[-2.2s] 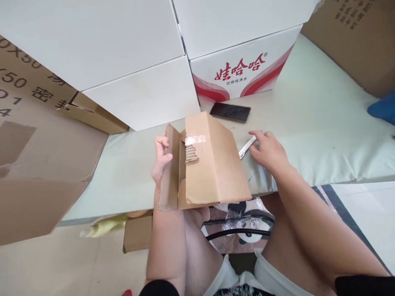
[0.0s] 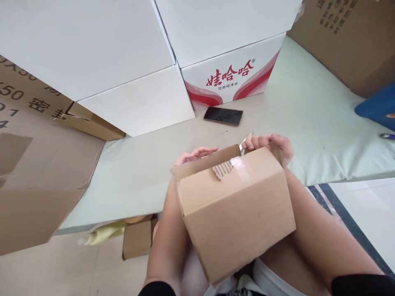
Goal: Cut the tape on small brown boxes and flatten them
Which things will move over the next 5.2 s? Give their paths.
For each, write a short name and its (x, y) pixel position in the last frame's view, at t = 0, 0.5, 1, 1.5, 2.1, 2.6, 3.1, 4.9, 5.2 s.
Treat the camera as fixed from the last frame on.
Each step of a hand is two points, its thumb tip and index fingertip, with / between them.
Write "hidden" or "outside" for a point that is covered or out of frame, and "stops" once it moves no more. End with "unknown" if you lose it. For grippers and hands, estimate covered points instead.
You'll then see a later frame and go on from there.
small brown box with torn patch: (235, 210) (236, 201) (236, 190) (204, 156) (207, 153) (199, 140) (207, 145) (206, 133) (201, 140)
left hand: (194, 154)/(205, 152) (186, 162)/(201, 148) (192, 168)/(196, 150) (151, 147)/(165, 143) (155, 145)/(169, 144) (149, 146)/(164, 140) (161, 144)/(174, 138) unknown
right hand: (271, 130)/(272, 153) (264, 127)/(267, 149) (275, 127)/(274, 145) (259, 131)/(256, 128) (239, 141)/(240, 131) (222, 158)/(220, 159) (211, 171)/(212, 169) (249, 134)/(246, 134) (236, 150)/(235, 149)

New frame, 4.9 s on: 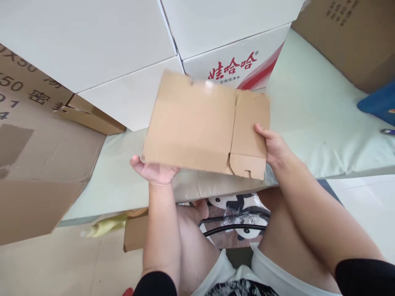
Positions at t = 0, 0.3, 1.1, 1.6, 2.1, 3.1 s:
small brown box with torn patch: (207, 127) (201, 134) outside hidden hidden hidden
small brown cardboard box: (98, 118) (98, 118) (98, 118) (98, 118) (98, 118) (103, 148)
right hand: (250, 128)/(247, 129) (237, 144)/(236, 144) (358, 98)/(329, 117) (264, 127)/(267, 123) (164, 135)/(163, 130) (91, 159)/(96, 163)

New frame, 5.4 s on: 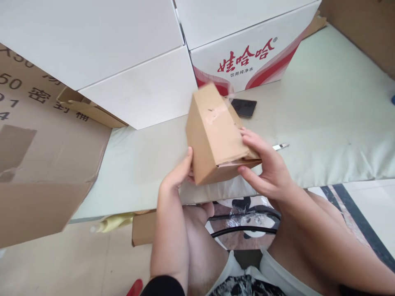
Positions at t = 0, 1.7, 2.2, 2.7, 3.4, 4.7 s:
small brown cardboard box: (217, 136) (222, 154) (228, 157) (227, 156) (232, 156) (217, 144)
white utility knife: (277, 148) (289, 151) (278, 155) (270, 159) (317, 132) hidden
left hand: (193, 147)/(203, 164) (228, 165)/(227, 144) (204, 147)/(214, 136) (203, 145)/(216, 135) (204, 148)/(212, 132) unknown
right hand: (237, 170)/(234, 142) (230, 141)/(225, 125) unknown

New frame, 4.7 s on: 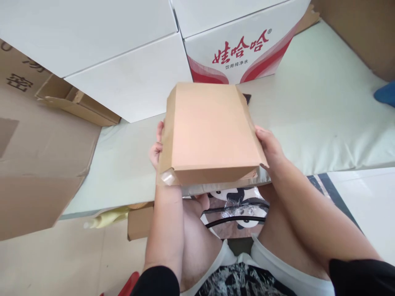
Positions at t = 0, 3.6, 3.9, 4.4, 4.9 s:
small brown cardboard box: (211, 136) (193, 124) (206, 126) (203, 138) (200, 133)
right hand: (253, 128)/(239, 127) (267, 117)/(253, 114) (252, 124)/(252, 109) (250, 127)/(251, 130) (241, 124)/(248, 129)

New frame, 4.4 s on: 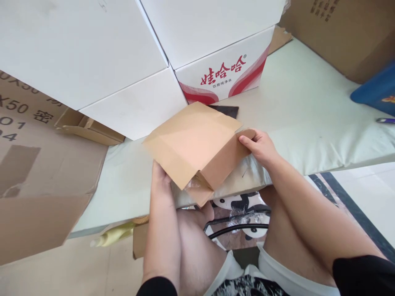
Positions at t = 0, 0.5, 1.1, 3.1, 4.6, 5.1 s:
small brown cardboard box: (197, 150) (195, 145) (197, 150) (261, 144) (274, 139) (379, 47)
right hand: (236, 137)/(240, 139) (230, 135)/(237, 138) (225, 142)/(230, 140) unknown

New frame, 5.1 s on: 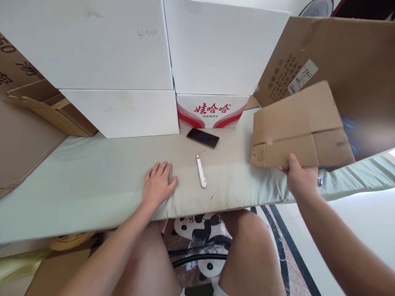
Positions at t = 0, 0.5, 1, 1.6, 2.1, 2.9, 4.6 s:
small brown cardboard box: (299, 130) (253, 109) stops
small brown cardboard box: (57, 111) (57, 111) (57, 111) (53, 137) (153, 187) (178, 186) (186, 193)
left hand: (176, 178)/(174, 167) (174, 177)/(172, 166) (95, 140)/(95, 130) (29, 158)/(35, 162) (81, 244)/(87, 248) (112, 211)/(122, 213) (76, 227)/(75, 228)
right hand: (286, 148)/(292, 146) (211, 155)/(209, 148) (163, 190)/(160, 182) (164, 189)/(161, 183) (196, 186)/(190, 174) (200, 194)/(198, 188) (209, 208)/(204, 166)

